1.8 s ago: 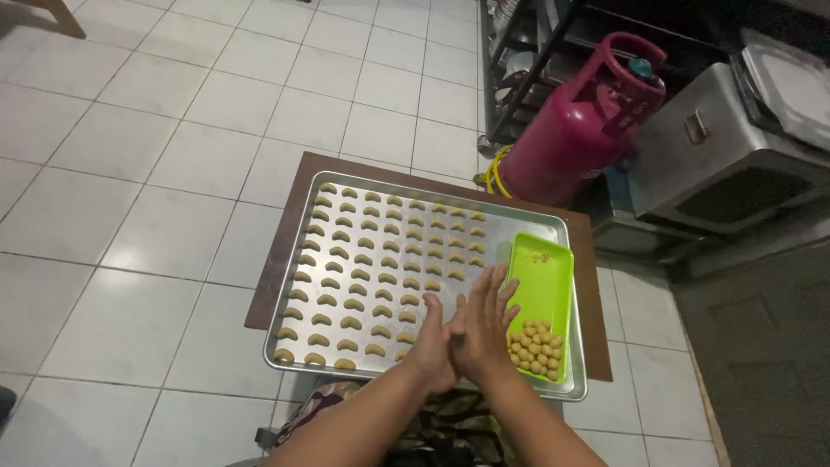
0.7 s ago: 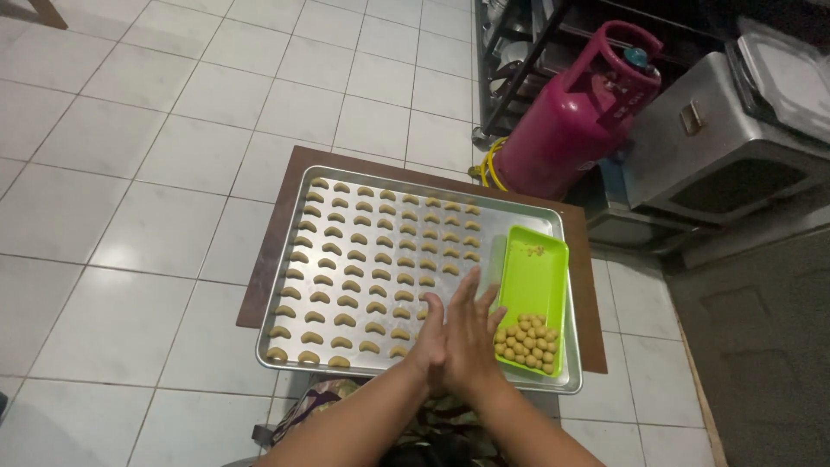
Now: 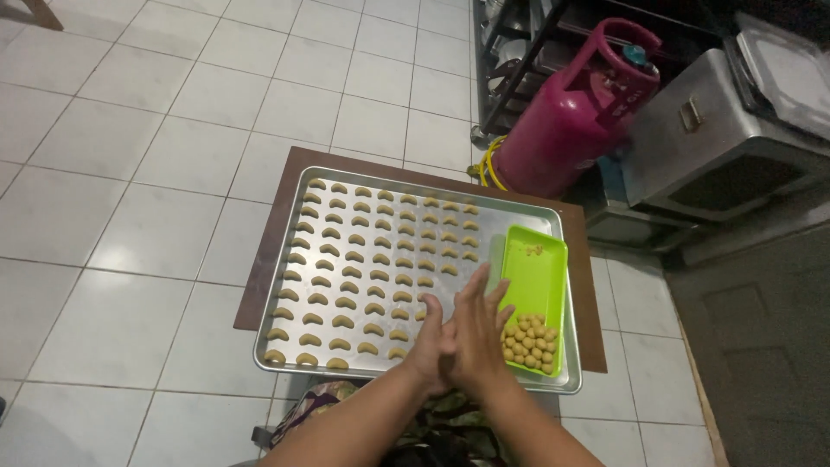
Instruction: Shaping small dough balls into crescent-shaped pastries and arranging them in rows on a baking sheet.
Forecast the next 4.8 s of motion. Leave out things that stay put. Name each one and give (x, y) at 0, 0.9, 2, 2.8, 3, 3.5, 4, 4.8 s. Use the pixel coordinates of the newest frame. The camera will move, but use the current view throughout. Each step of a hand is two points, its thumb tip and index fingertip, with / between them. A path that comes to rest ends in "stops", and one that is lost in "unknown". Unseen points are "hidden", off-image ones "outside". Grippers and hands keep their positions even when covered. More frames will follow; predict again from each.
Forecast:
crescent dough piece: hidden hidden (466, 324) (468, 272) stops
left hand: (422, 294)/(484, 285) (415, 298)/(464, 296) (470, 282)/(469, 276) (422, 263)/(428, 267) (426, 264)/(432, 268) (438, 271)/(441, 276) (433, 280)/(436, 284) (422, 290)/(483, 292)
right hand: (441, 336)/(481, 269) (462, 323)/(489, 268) (456, 349)/(452, 332) (464, 287)/(468, 283) (463, 288)/(467, 285) (523, 327)/(526, 315) (517, 313)/(521, 310) (442, 309)/(479, 260)

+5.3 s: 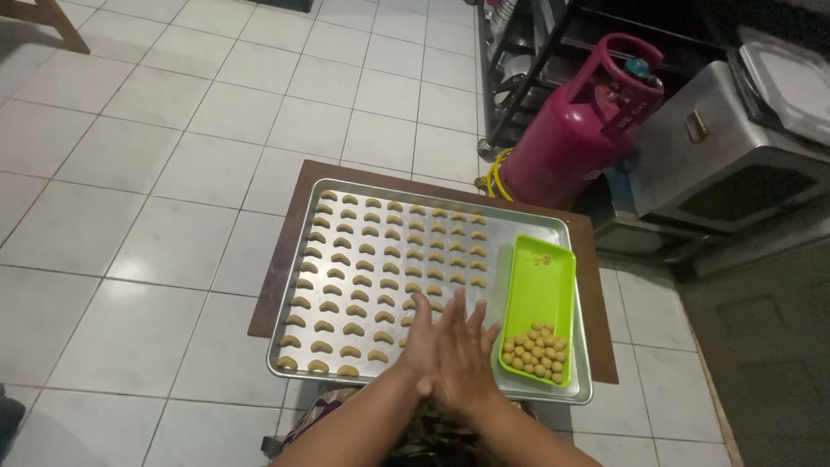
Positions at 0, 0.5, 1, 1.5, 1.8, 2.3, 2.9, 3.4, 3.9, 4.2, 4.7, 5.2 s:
left hand: (412, 295)/(469, 294) (428, 298)/(494, 295) (415, 296)/(469, 290) (423, 296)/(471, 301) (418, 302)/(471, 303) (425, 317)/(464, 286) (423, 300)/(487, 287) (413, 302)/(464, 294) (412, 303)/(471, 306) (406, 299)/(458, 303) (469, 313)/(467, 310) (451, 298)/(452, 299)
right hand: (420, 386)/(453, 303) (438, 357)/(470, 292) (423, 385)/(455, 304) (453, 330)/(497, 276) (457, 335)/(493, 278) (431, 383)/(458, 300) (444, 352)/(476, 290) (445, 365)/(466, 291) (478, 328)/(485, 272) (449, 360)/(459, 327) (458, 365)/(457, 357) (451, 348)/(447, 340)

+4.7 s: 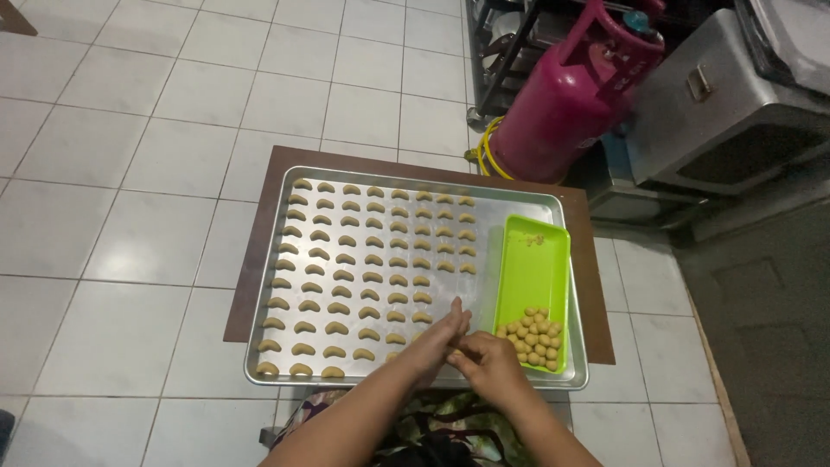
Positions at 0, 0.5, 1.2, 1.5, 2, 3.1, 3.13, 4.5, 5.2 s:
left hand: (458, 306)/(458, 299) (440, 289)/(443, 287) (399, 268)/(399, 265) (402, 267)/(401, 266) (419, 273)/(416, 273) (397, 296)/(474, 305) (402, 299)/(474, 306) (406, 312)/(482, 315) (402, 310)/(479, 299)
right hand: (449, 358)/(449, 349) (443, 338)/(439, 329) (445, 296)/(448, 286) (464, 303)/(473, 284) (521, 314)/(532, 312) (435, 375)/(440, 301) (440, 365)/(452, 292) (440, 375)/(468, 296) (453, 381)/(474, 294)

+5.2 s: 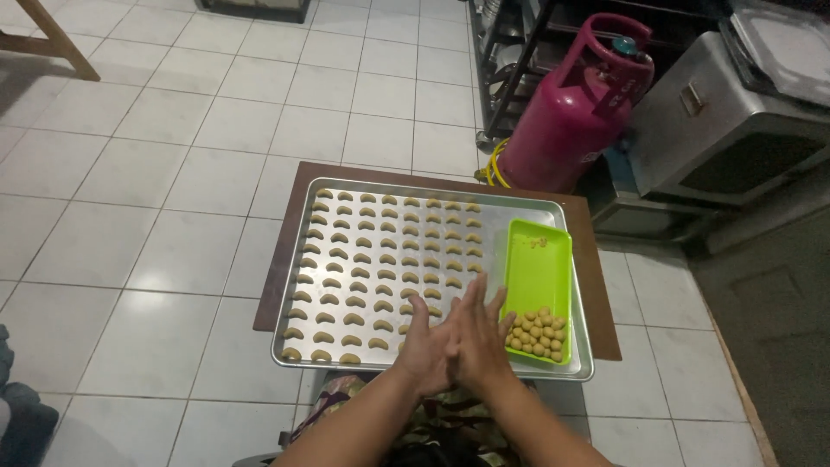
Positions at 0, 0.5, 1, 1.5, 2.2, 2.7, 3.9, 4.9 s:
left hand: (408, 292)/(478, 283) (396, 302)/(472, 310) (337, 386)/(345, 318) (341, 308)/(410, 307) (349, 309)/(416, 310) (341, 316)/(418, 309) (341, 313)/(411, 310) (351, 312)/(381, 290)
right hand: (454, 350)/(474, 280) (415, 334)/(454, 277) (351, 363)/(377, 297) (354, 375)/(381, 307) (346, 395)/(362, 316) (361, 350)/(398, 286) (356, 344)/(388, 281) (379, 357)/(373, 340)

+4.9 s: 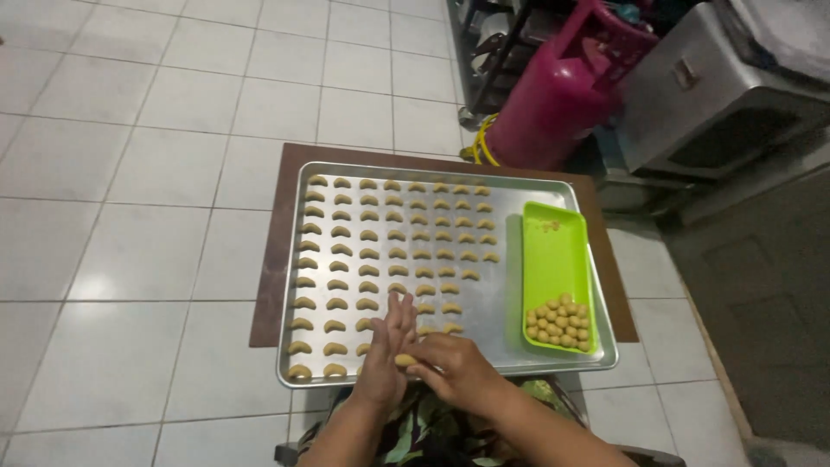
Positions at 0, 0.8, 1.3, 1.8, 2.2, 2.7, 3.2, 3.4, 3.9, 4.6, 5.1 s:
crescent dough piece: (405, 359) (493, 270) stops
left hand: (372, 319)/(396, 290) (377, 316)/(397, 303) (375, 311)/(403, 301) (373, 306)/(405, 300) (376, 304)/(411, 299) (353, 302)/(405, 292) (357, 309)/(418, 295) (357, 312)/(419, 305) (377, 310)/(452, 315) (376, 311)/(445, 302) (369, 312)/(429, 293)
right hand: (408, 368)/(400, 350) (490, 276)/(494, 270) (491, 280)/(500, 264) (562, 293)/(563, 289) (472, 301)/(476, 295) (375, 344)/(366, 291) (389, 351)/(412, 279) (366, 416)/(380, 317) (384, 329)/(422, 269) (394, 361)/(414, 281) (392, 377)/(411, 302)

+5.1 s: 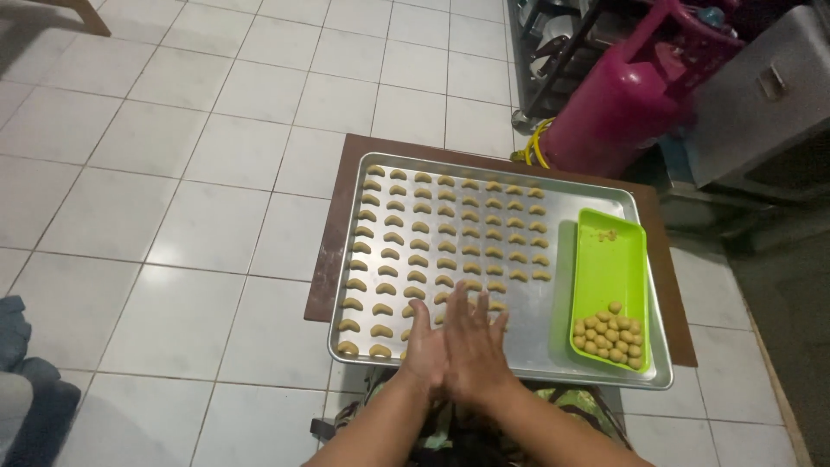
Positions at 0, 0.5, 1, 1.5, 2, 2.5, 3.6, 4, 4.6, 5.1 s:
crescent dough piece: hidden hidden hidden hidden hidden (452, 341) (508, 296) stops
small dough ball: (615, 307) (615, 307) (615, 307) (615, 307) (615, 307) (615, 307) (615, 307) (615, 307) (524, 316) hidden
left hand: (412, 299)/(471, 288) (414, 301)/(490, 302) (406, 303)/(461, 292) (408, 303)/(483, 294) (410, 300)/(464, 283) (402, 303)/(459, 301) (448, 310)/(446, 301) (453, 311)/(454, 302) (471, 295)/(489, 296) (457, 297)/(516, 295)
right hand: (428, 365)/(453, 294) (444, 331)/(474, 266) (437, 317)/(477, 266) (435, 327)/(478, 267) (429, 358)/(449, 284) (452, 357)/(450, 335) (501, 302)/(503, 293) (547, 300)/(544, 289) (517, 323)/(513, 313) (503, 391)/(509, 299)

